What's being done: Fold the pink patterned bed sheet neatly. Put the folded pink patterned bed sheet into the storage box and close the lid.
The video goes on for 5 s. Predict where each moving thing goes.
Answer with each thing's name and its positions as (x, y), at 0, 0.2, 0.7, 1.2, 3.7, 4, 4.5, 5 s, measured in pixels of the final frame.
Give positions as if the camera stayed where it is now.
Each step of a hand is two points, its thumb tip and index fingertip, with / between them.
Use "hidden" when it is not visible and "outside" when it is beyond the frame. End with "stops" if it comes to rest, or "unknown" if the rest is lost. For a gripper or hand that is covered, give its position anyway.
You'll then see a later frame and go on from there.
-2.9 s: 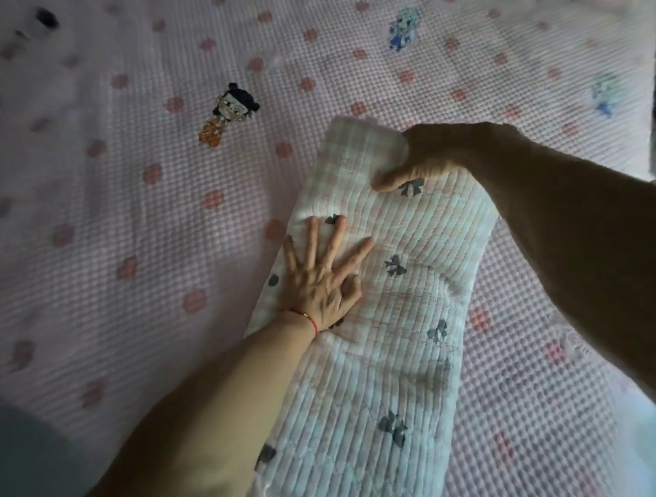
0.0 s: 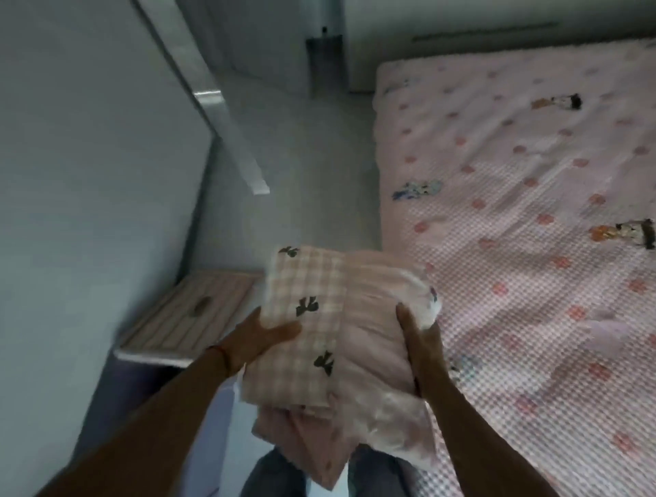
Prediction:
pink checked bed sheet with bows: (338, 354) (231, 365) outside outside (148, 400) (147, 406) (146, 408) (141, 405)
pink plastic box lid: (193, 315) (193, 315) (193, 315) (193, 315) (193, 315) (193, 315) (193, 315) (155, 329)
left hand: (304, 330)/(302, 317) (168, 369)/(133, 330) outside outside (158, 398)/(166, 405) (180, 415)/(180, 420) (187, 422)/(193, 426) (159, 360)/(154, 364)
right hand: (397, 303)/(409, 309) (265, 296)/(302, 270) outside/(33, 414) outside/(54, 421) (156, 402)/(142, 378) (159, 406)/(138, 381) (156, 390)/(144, 382) (170, 355)/(185, 345)

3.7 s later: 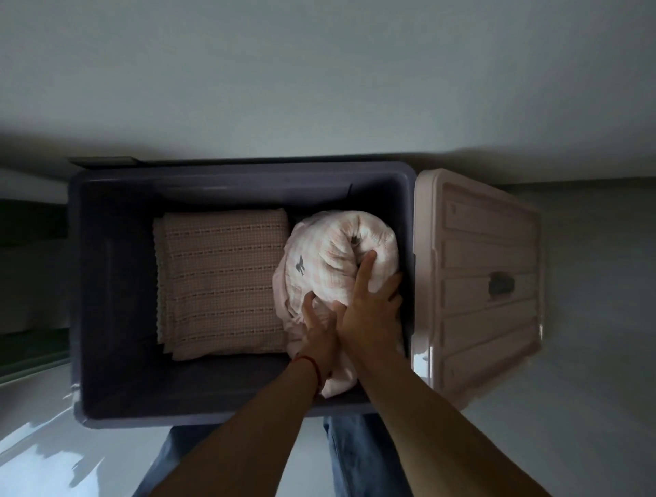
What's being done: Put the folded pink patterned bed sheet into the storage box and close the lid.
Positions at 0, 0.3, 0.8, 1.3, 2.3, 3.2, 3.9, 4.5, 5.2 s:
pink checked bed sheet with bows: (336, 287) (329, 296) (327, 307) (335, 312) (335, 312) hidden hidden hidden hidden
pink plastic box lid: (484, 285) (484, 285) (484, 285) (489, 295) (426, 318) (265, 290) (262, 290) (264, 285) (257, 285)
left hand: (342, 303)/(324, 291) (316, 363)/(305, 345) (304, 380)/(296, 374) (438, 334)/(417, 301) (362, 326)/(353, 237) (74, 305)/(36, 259) (95, 302)/(71, 285) (275, 355)/(255, 270) (278, 359)/(264, 272)
right hand: (333, 300)/(375, 253) (328, 312)/(371, 255) (365, 330)/(376, 286) (446, 351)/(461, 358) (421, 423)/(443, 393) (394, 307)/(430, 280) (407, 298)/(427, 264) (406, 339)/(423, 324) (403, 336)/(433, 313)

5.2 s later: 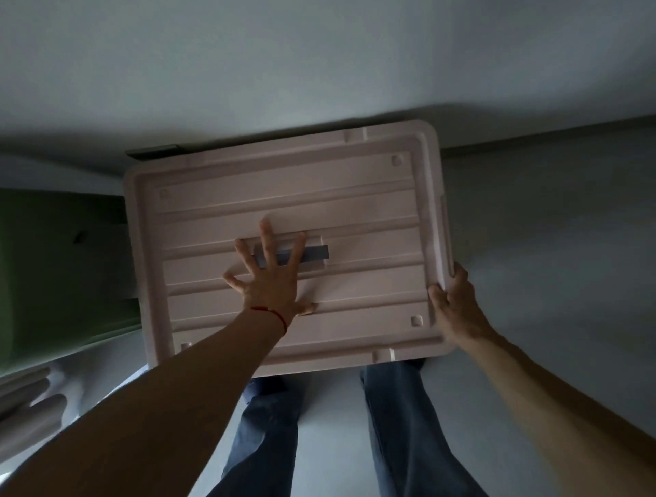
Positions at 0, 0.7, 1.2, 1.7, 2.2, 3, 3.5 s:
pink plastic box lid: (292, 252) (291, 253) (294, 254) (300, 255) (293, 254) (325, 255) (329, 253)
purple plastic storage box: hidden hidden hidden hidden (295, 265) (327, 267) (331, 264)
left hand: (320, 308)/(300, 233) (320, 307)/(301, 232) (316, 305)/(290, 240) (164, 258)/(131, 255) (172, 266)/(161, 265) (197, 276)/(184, 279) (187, 273)/(175, 278)
right hand: (429, 280)/(456, 259) (443, 232)/(455, 240) (353, 254)/(367, 204) (217, 302)/(188, 265) (220, 302)/(192, 266) (269, 301)/(234, 266) (266, 298)/(231, 265)

